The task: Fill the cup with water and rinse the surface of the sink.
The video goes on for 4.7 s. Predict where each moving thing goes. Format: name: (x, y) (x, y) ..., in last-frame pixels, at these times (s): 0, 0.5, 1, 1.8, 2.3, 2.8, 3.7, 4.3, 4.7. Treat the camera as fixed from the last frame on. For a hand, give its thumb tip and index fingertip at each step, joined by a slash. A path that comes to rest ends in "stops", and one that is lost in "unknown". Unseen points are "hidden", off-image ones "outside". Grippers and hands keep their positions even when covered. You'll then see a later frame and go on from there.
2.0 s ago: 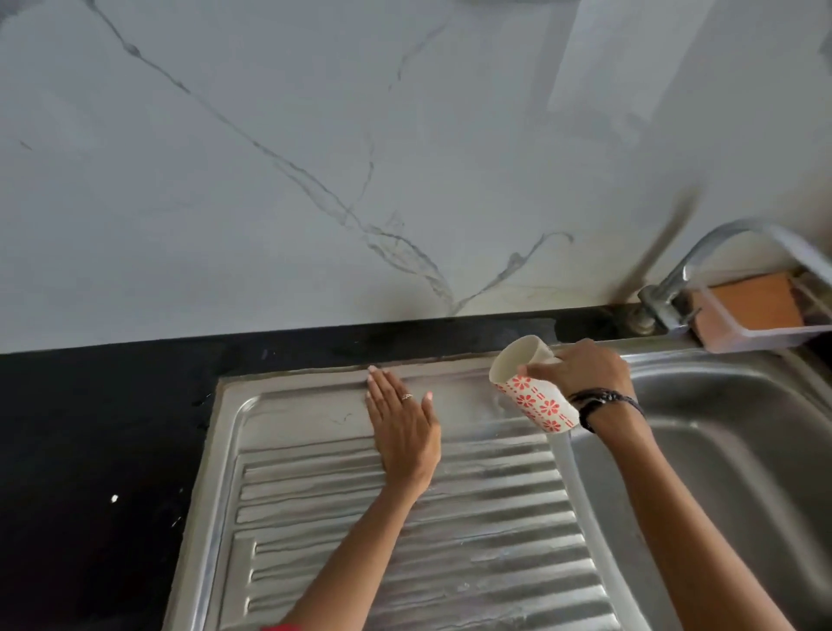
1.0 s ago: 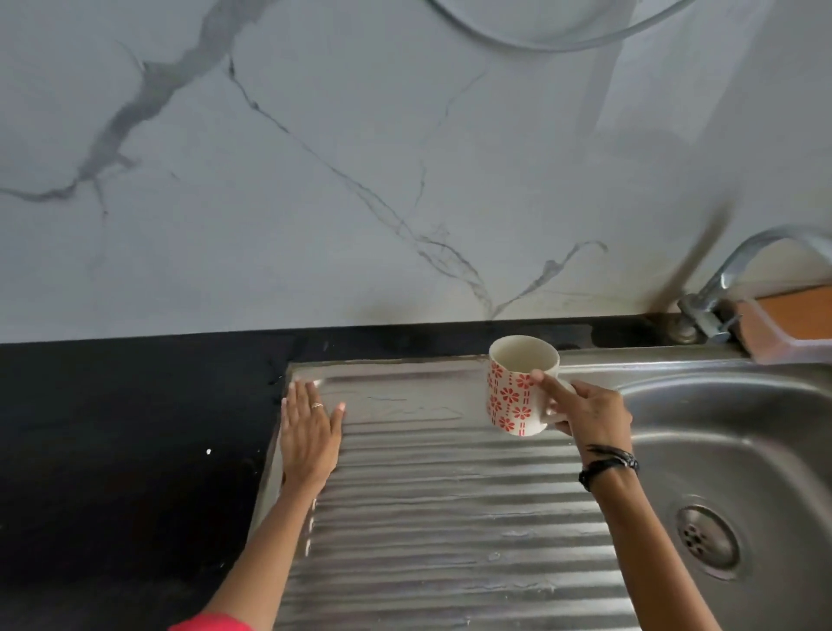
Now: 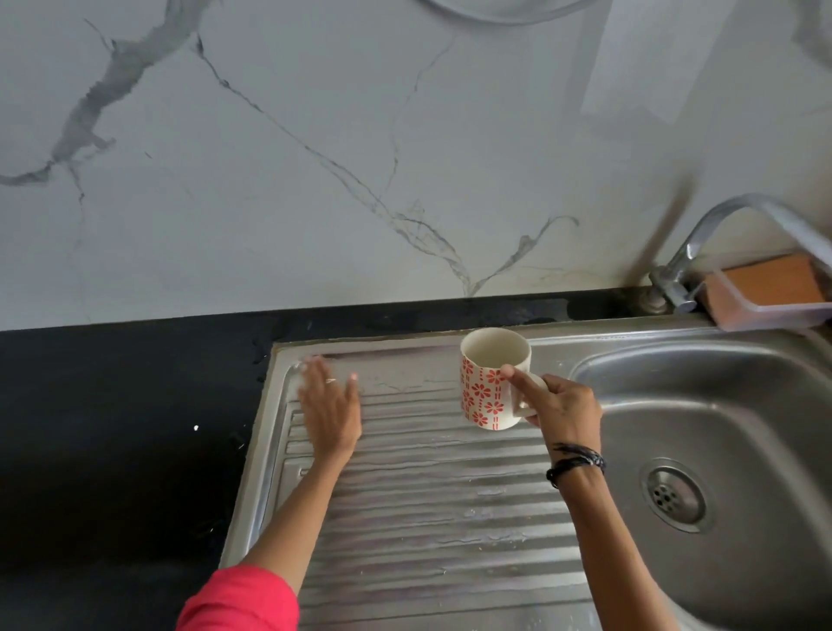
white mug with red flowers: (495, 379) (548, 405) (608, 412) (705, 420) (577, 436) (616, 440) (627, 465) (642, 476) (708, 474)
left hand: (348, 373)/(311, 359) (476, 373)/(454, 349) (394, 366)/(353, 359) (588, 370)/(558, 337) (321, 420)/(302, 399) (402, 414)/(372, 394) (334, 491)/(305, 466) (471, 497)/(428, 455) (553, 507)/(521, 454)
right hand: (500, 366)/(514, 395) (560, 389)/(574, 429) (621, 401)/(637, 439) (722, 408)/(731, 445) (589, 424)/(608, 461) (628, 429)/(646, 466) (639, 451)/(645, 478) (652, 461)/(666, 491) (726, 457)/(727, 484)

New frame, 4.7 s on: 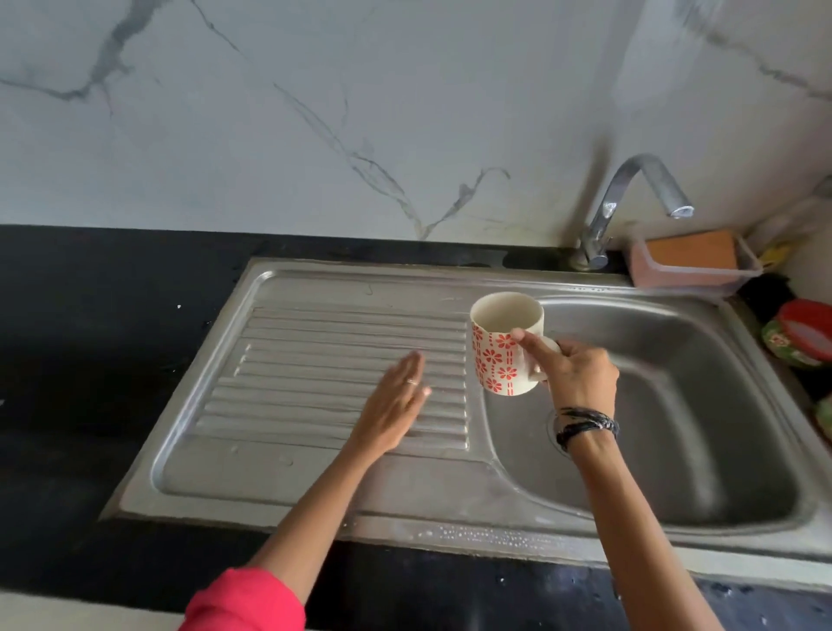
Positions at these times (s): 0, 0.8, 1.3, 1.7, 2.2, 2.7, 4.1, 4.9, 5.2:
white mug with red flowers: (507, 342) (507, 352) (474, 362) (475, 358) (411, 365) (431, 372) (527, 391) (441, 480) (452, 491)
left hand: (423, 384)/(413, 348) (503, 427)/(490, 386) (400, 424)/(372, 396) (429, 418)/(425, 384) (239, 423)/(210, 395) (407, 463)/(400, 417) (506, 501)/(526, 452) (364, 530)/(398, 486) (422, 536)/(447, 494)
right hand: (513, 324)/(527, 357) (515, 330)/(530, 365) (482, 341)/(498, 375) (482, 338)/(498, 373) (416, 346)/(433, 377) (435, 353)/(451, 383) (535, 380)/(551, 428) (439, 495)/(448, 462) (451, 501)/(464, 470)

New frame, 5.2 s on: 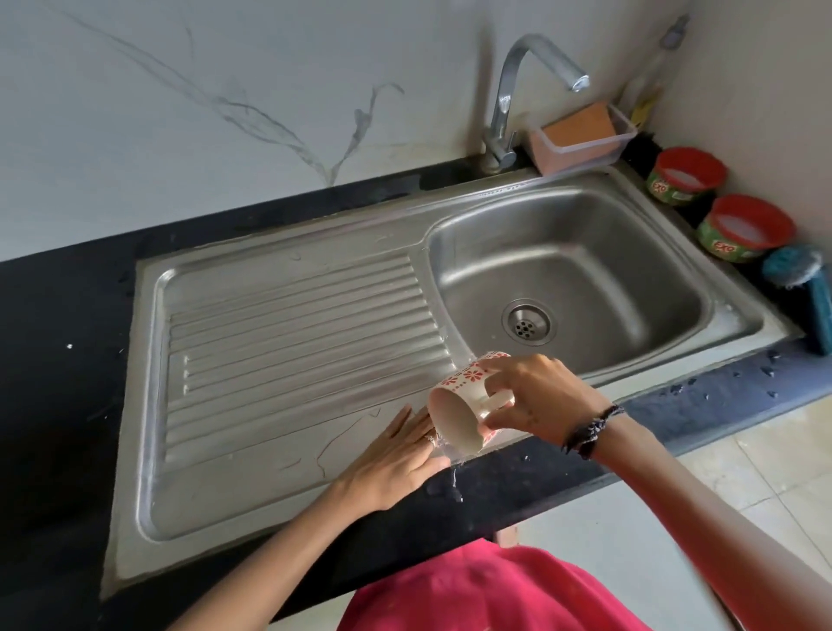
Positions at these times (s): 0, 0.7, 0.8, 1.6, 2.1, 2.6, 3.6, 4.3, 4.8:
white mug with red flowers: (469, 403) (528, 368) (522, 368) (574, 371) (617, 340) (634, 344) (648, 372) (684, 355) (690, 348)
left hand: (450, 455)/(454, 413) (475, 506)/(460, 404) (478, 509)/(464, 404) (539, 418)/(532, 373) (524, 395)/(505, 351) (553, 416)/(558, 378) (611, 445)/(572, 367) (583, 459)/(585, 378) (625, 380)/(614, 347)
right hand: (473, 411)/(471, 382) (531, 376)/(549, 346) (525, 377)/(541, 353) (579, 370)/(567, 338) (619, 345)/(615, 312) (632, 344)/(632, 327) (650, 369)/(639, 350) (686, 357)/(677, 332) (694, 350)/(677, 338)

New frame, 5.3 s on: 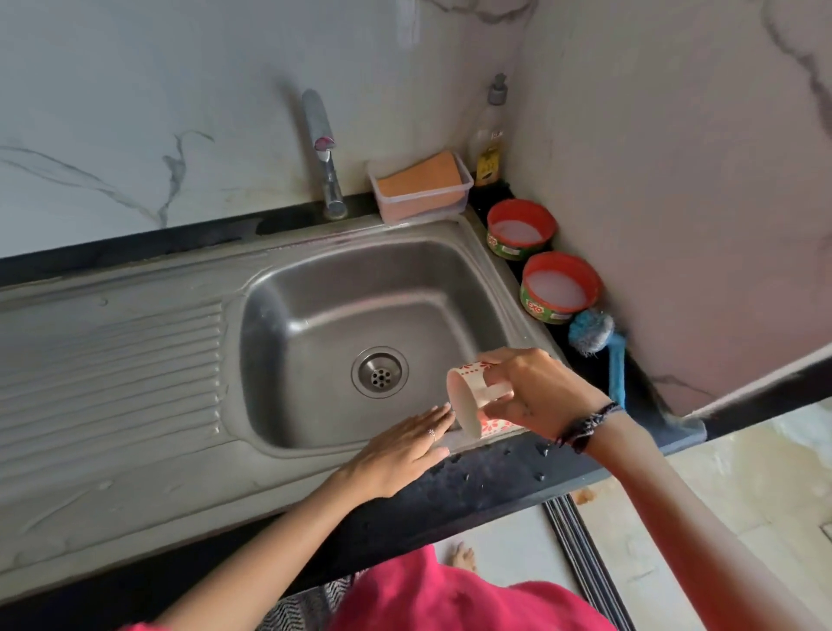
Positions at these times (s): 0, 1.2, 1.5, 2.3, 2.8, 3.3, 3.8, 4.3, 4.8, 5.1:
white mug with red flowers: (480, 399) (574, 381) (583, 377) (573, 343) (591, 297) (486, 289) (382, 243) (342, 245) (331, 238) (337, 240)
left hand: (448, 442)/(453, 402) (536, 373)/(493, 335) (517, 414)/(491, 377) (537, 386)/(513, 364) (491, 298)/(461, 305) (439, 297)/(448, 298) (330, 175)/(307, 189) (335, 173)/(328, 187) (316, 209)/(318, 212) (313, 209)/(319, 208)
right hand: (477, 403)/(473, 375) (571, 369)/(574, 358) (575, 368)/(571, 355) (570, 331)/(566, 325) (523, 279)/(535, 270) (469, 256)/(476, 259) (388, 222)/(388, 213) (348, 229)/(354, 217) (346, 226)/(339, 224) (353, 234)/(346, 224)

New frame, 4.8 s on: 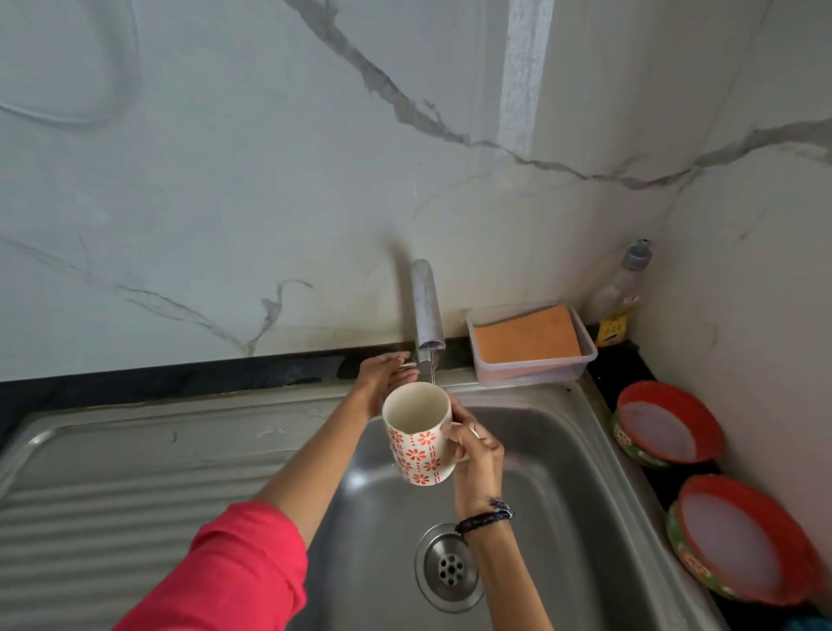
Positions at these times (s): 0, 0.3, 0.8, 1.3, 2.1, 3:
white mug with red flowers: (420, 433) (426, 431) (435, 429) (430, 427) (434, 402) (430, 397)
right hand: (442, 430)/(431, 407) (447, 431)/(439, 407) (441, 420)/(452, 399) (447, 439)/(452, 406) (456, 417)/(454, 385) (451, 412)/(451, 378)

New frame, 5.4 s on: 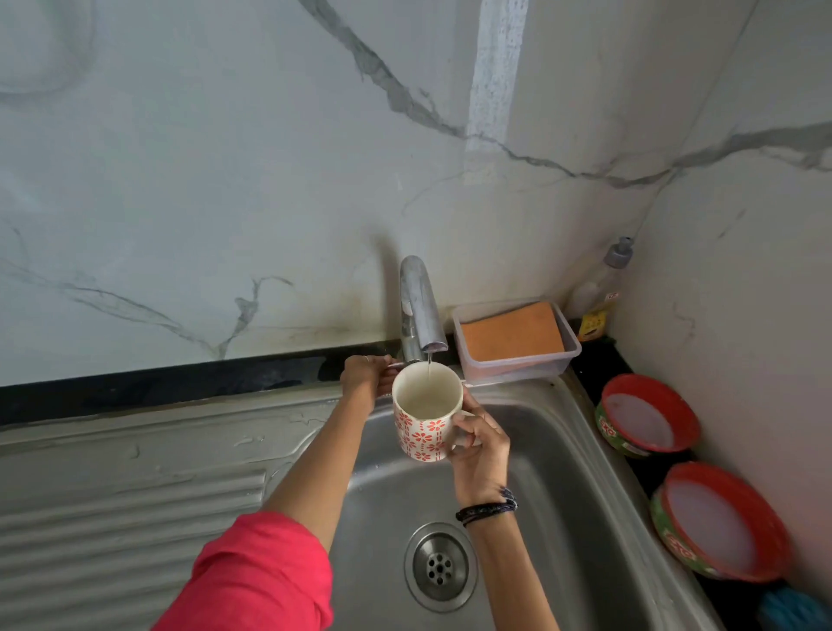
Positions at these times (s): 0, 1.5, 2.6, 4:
white mug with red flowers: (426, 410) (431, 435) (435, 438) (430, 420)
right hand: (449, 420)/(444, 390) (450, 441)/(441, 420) (450, 437)/(450, 434) (453, 434)/(442, 410)

